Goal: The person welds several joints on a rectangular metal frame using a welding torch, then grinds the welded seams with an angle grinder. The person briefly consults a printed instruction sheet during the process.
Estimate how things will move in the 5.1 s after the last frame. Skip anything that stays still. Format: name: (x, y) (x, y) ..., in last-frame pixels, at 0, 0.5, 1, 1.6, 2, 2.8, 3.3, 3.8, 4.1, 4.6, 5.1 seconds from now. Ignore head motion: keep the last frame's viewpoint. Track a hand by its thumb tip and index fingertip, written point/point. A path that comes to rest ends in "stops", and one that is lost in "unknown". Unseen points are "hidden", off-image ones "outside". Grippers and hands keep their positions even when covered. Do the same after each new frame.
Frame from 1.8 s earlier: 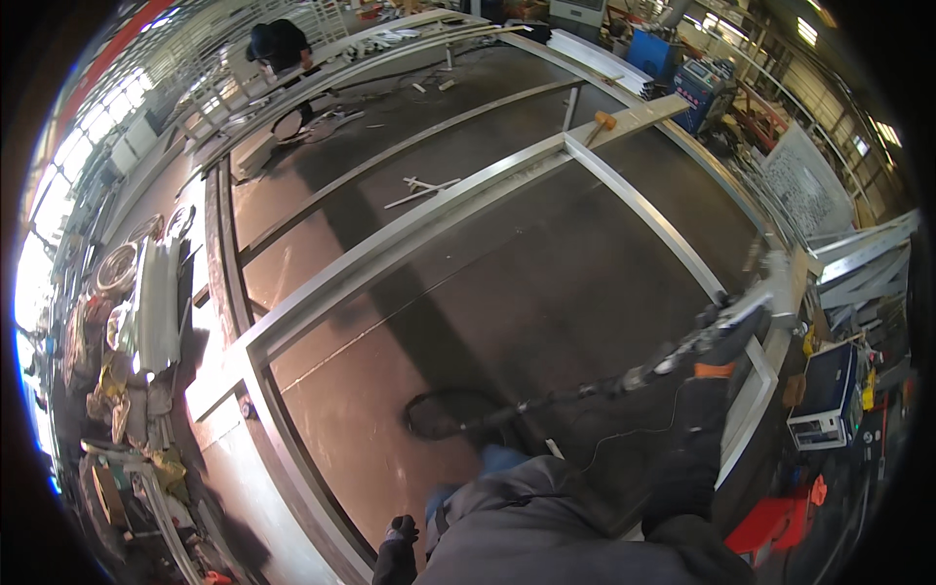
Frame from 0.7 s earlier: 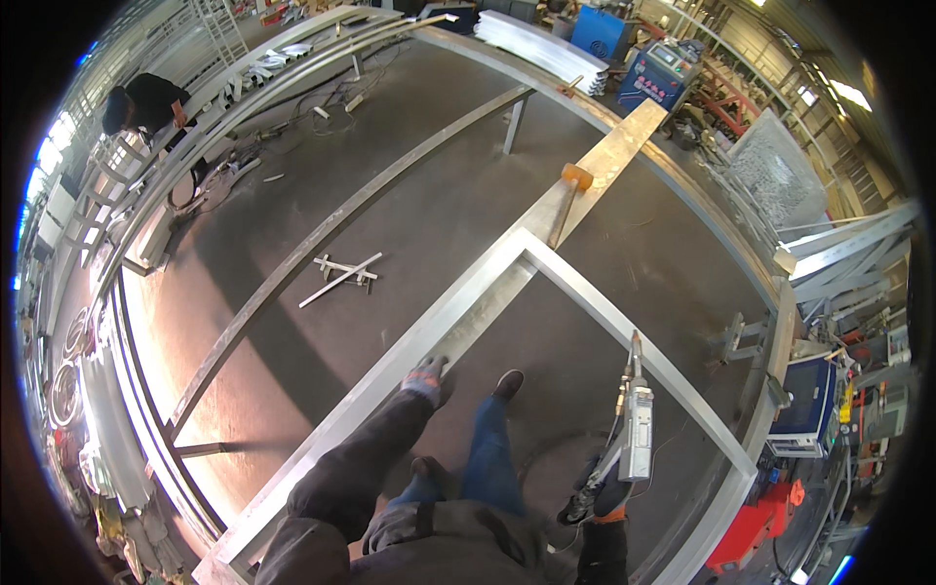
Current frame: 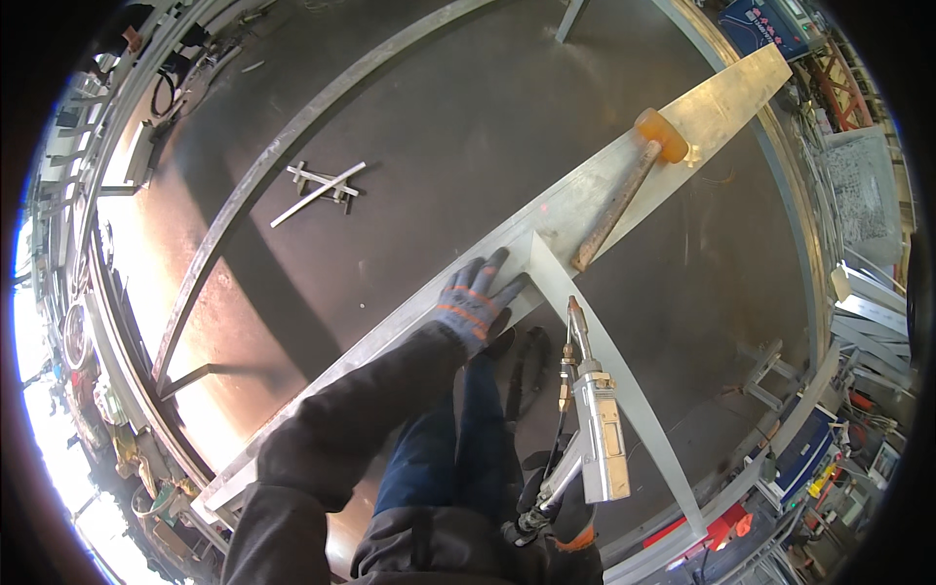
silver handheld welding torch: (597, 421) (588, 384) (587, 363) (586, 364) (586, 368) (583, 370) (582, 380) (578, 388) (577, 393) (575, 399) (576, 415)
left hand: (501, 314)/(505, 266) (478, 326)/(463, 283) (463, 328)/(466, 289) (464, 326)/(465, 290) (464, 325)/(465, 286) (464, 322)/(466, 282) (462, 325)/(466, 284) (464, 323)/(467, 284) (466, 324)/(465, 285) (468, 321)/(466, 284) (479, 326)/(464, 285)
right hand: (564, 483)/(537, 480) (563, 434)/(533, 431) (562, 409)/(521, 416) (564, 408)/(528, 413) (560, 415)/(523, 422) (562, 412)/(525, 419) (561, 421)/(525, 429) (563, 432)/(527, 439) (563, 432)/(526, 439) (563, 435)/(526, 441) (568, 452)/(531, 459)

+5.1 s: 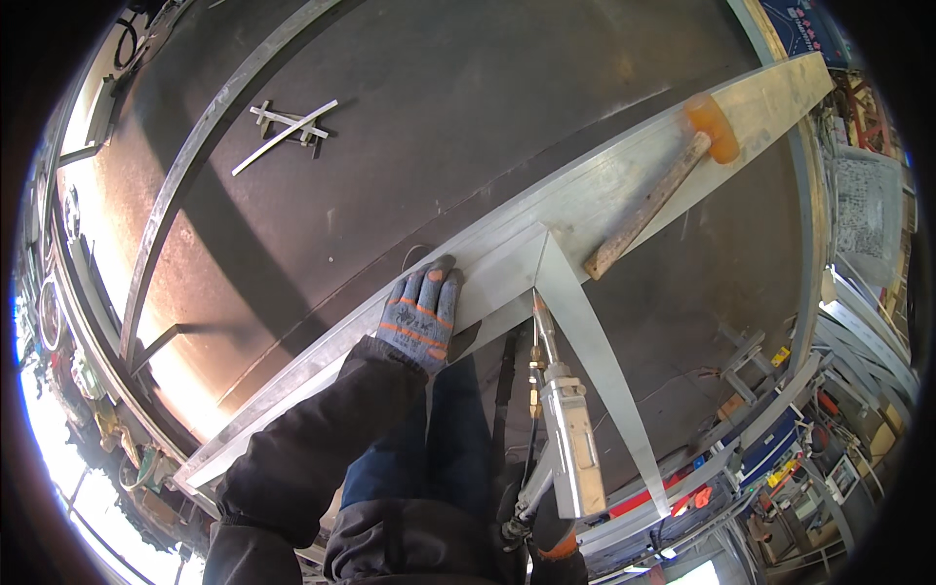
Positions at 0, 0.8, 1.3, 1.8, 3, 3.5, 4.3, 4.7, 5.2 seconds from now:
silver handheld welding torch: (569, 436) (597, 387) (598, 386) (595, 384) (588, 393) (582, 401) (566, 411) (544, 408) (647, 540)
left hand: (466, 324)/(451, 275) (463, 329)/(448, 281) (464, 329)/(451, 276) (460, 329)/(447, 278) (447, 318)/(449, 271) (455, 316)/(450, 269) (462, 316)/(451, 265) (447, 307)/(445, 260) (420, 249)/(408, 208)
right hand: (559, 480)/(516, 475) (571, 447)/(522, 435) (558, 453)/(525, 433) (574, 446)/(519, 434) (579, 435)/(541, 432) (554, 458)/(534, 450) (547, 466)/(516, 468) (531, 463)/(484, 484) (616, 560)/(595, 525)

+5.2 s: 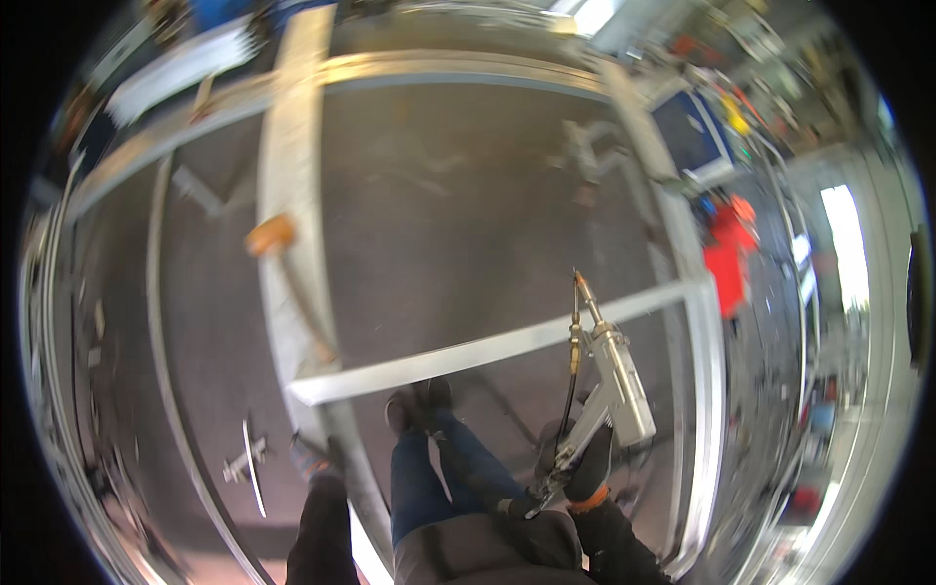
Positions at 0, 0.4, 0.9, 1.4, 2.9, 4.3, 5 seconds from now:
silver handheld welding torch: (616, 380) (745, 458) (769, 398) (753, 349) (714, 345) stops
left hand: (326, 438)/(300, 432) (378, 389)/(357, 362) (603, 327)/(596, 306) (657, 251)/(658, 233) (670, 226)/(668, 208) stops
right hand: (608, 428)/(554, 431) (727, 475)/(713, 453) (762, 415)/(739, 401) (759, 357)/(738, 363) (724, 358)/(708, 358) (725, 352)/(709, 361) (725, 351)/(708, 363)

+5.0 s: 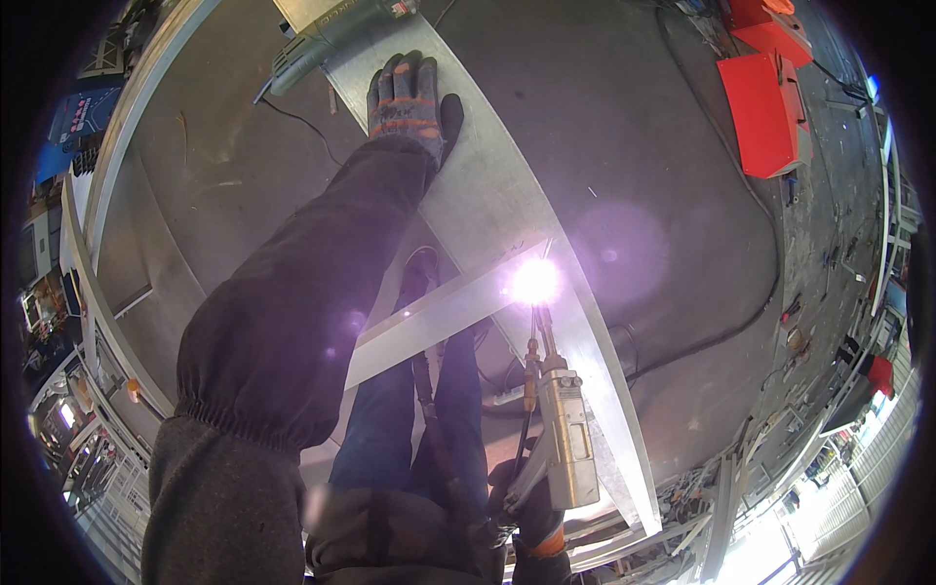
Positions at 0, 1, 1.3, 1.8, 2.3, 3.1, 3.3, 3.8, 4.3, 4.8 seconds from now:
silver handheld welding torch: (563, 429) (577, 440) (598, 446) (601, 402) (594, 398) (587, 408) (582, 413) (602, 398) (600, 389) (600, 390)
right hand: (555, 469)/(502, 477) (554, 495)/(519, 482) (561, 497)/(538, 471) (587, 457)/(520, 462) (582, 453)/(518, 459) (574, 457)/(519, 466) (571, 461)/(513, 474) (591, 454)/(518, 460) stops

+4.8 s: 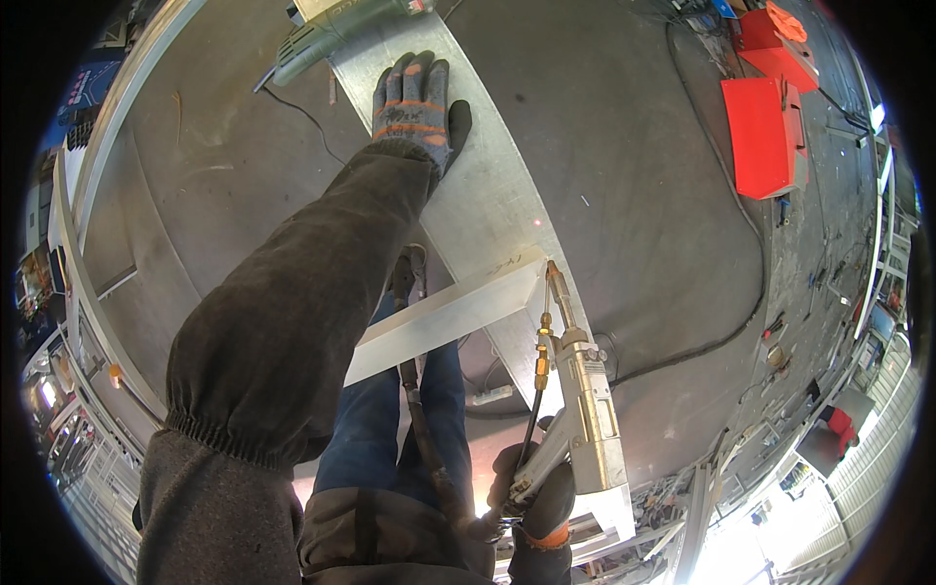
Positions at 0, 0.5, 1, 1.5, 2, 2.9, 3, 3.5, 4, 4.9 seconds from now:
silver handheld welding torch: (586, 405) (586, 405) (583, 406) (576, 416) (567, 425) (549, 442) (547, 443) (534, 465) (561, 429) (365, 232)
left hand: (457, 104)/(440, 63) (456, 103)/(440, 61) (458, 103)/(441, 59) (455, 102)/(439, 61) (455, 105)/(438, 63) (455, 102)/(434, 61) (455, 101)/(435, 59) (451, 106)/(431, 66) (455, 109)/(434, 66) (301, 470)/(297, 458)
right hand: (573, 462)/(503, 464) (571, 462)/(505, 465) (572, 462)/(508, 469) (566, 463)/(503, 471) (553, 473)/(495, 479) (535, 484)/(483, 488) (532, 486)/(483, 487) (529, 495)/(483, 490) (541, 482)/(482, 474) (311, 328)/(320, 303)

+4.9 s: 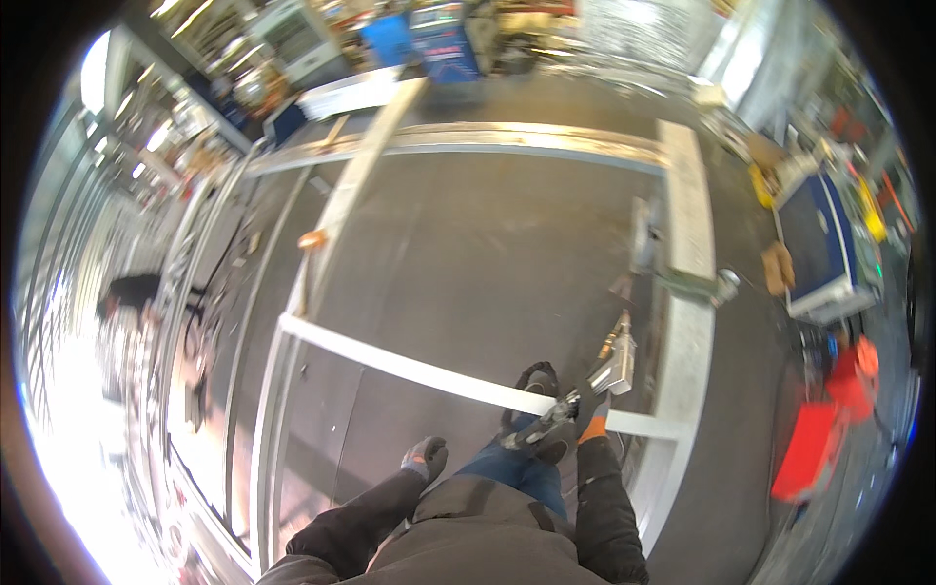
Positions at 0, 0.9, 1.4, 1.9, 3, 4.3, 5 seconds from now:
silver handheld welding torch: (614, 369) (544, 380) (537, 377) (524, 359) stops
green angle grinder: (693, 285) (693, 285) (699, 286) (630, 315) (551, 455) (717, 483) (679, 449)
left hand: (449, 449)/(446, 442) (486, 407)/(481, 390) (480, 397)/(474, 382) (528, 463)/(528, 451) (515, 497)/(521, 481) (583, 515)/(592, 514) (642, 471)/(636, 460)
right hand: (580, 383)/(583, 379) (633, 379)/(637, 387) (712, 280)/(732, 299) (623, 352)/(632, 352) (566, 508)/(565, 509) (649, 492)/(650, 495) (624, 482)/(619, 475)

